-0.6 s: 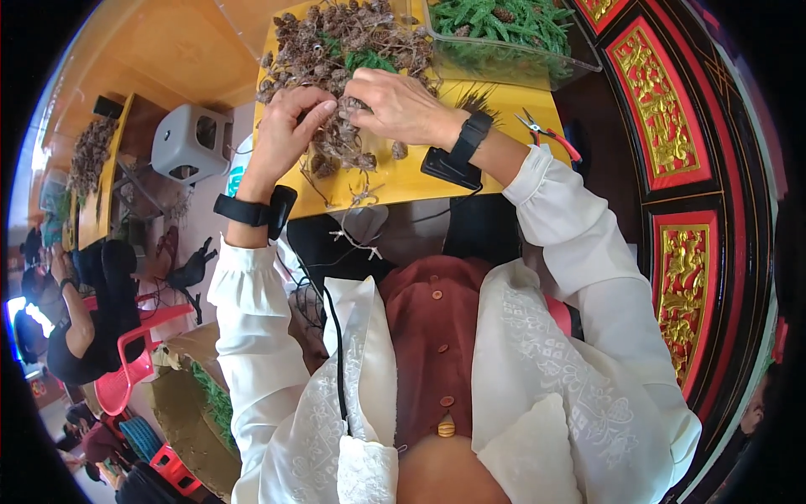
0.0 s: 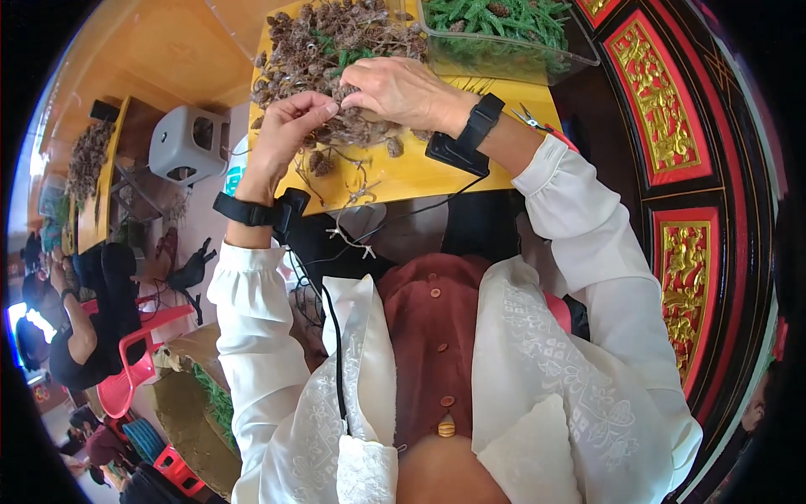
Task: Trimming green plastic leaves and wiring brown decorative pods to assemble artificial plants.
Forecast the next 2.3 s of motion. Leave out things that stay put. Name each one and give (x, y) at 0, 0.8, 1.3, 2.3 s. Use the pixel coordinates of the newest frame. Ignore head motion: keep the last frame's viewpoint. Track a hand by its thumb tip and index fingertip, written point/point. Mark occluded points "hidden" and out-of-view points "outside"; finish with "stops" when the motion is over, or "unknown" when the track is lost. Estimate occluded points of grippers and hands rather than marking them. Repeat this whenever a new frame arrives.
right hand: (349, 100)/(353, 86) (388, 64)/(365, 78) (345, 118)/(349, 96) (340, 109)/(339, 98)

